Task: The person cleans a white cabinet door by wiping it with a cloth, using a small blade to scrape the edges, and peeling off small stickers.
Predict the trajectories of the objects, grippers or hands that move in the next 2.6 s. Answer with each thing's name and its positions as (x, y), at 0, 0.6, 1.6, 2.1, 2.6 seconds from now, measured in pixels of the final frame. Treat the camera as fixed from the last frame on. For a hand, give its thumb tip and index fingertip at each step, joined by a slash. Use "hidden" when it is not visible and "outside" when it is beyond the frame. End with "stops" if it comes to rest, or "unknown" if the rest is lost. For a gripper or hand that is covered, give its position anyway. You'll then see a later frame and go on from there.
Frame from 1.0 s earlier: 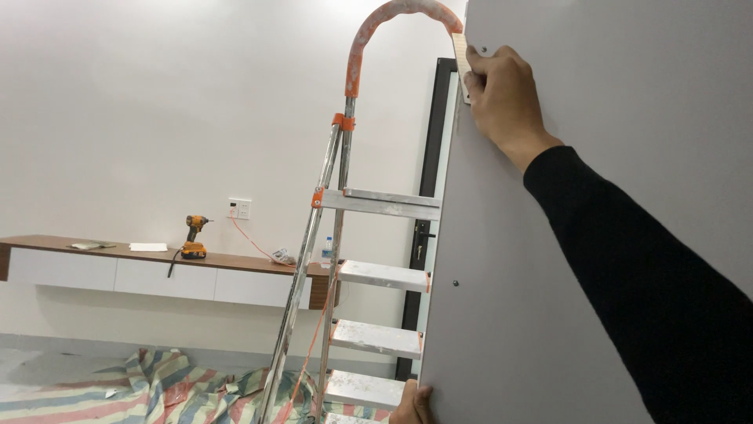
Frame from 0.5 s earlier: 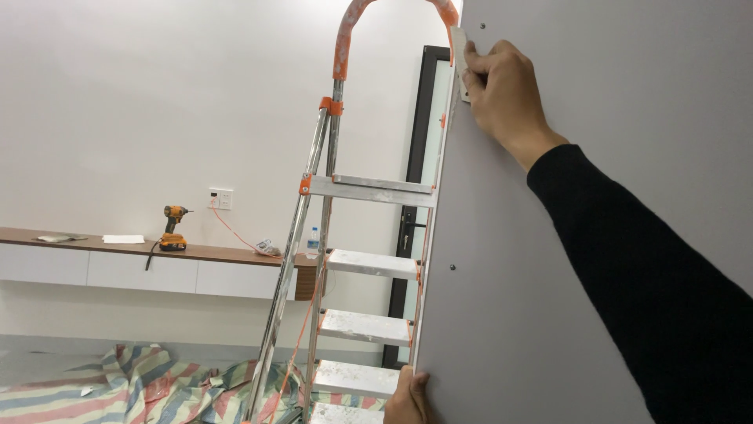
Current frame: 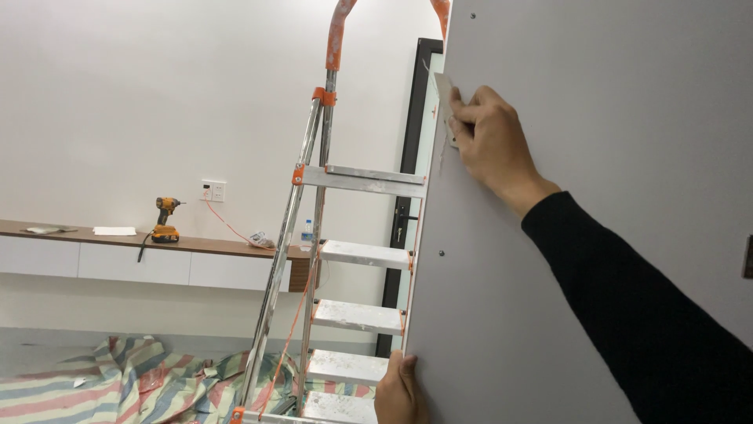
small metal scraper blade: (447, 110) (457, 91) (448, 116) (447, 143) (449, 128)
right hand: (453, 118)/(444, 101) (463, 98)/(463, 66) (450, 123)/(447, 99) (449, 151)/(443, 130) (454, 136)/(453, 107)

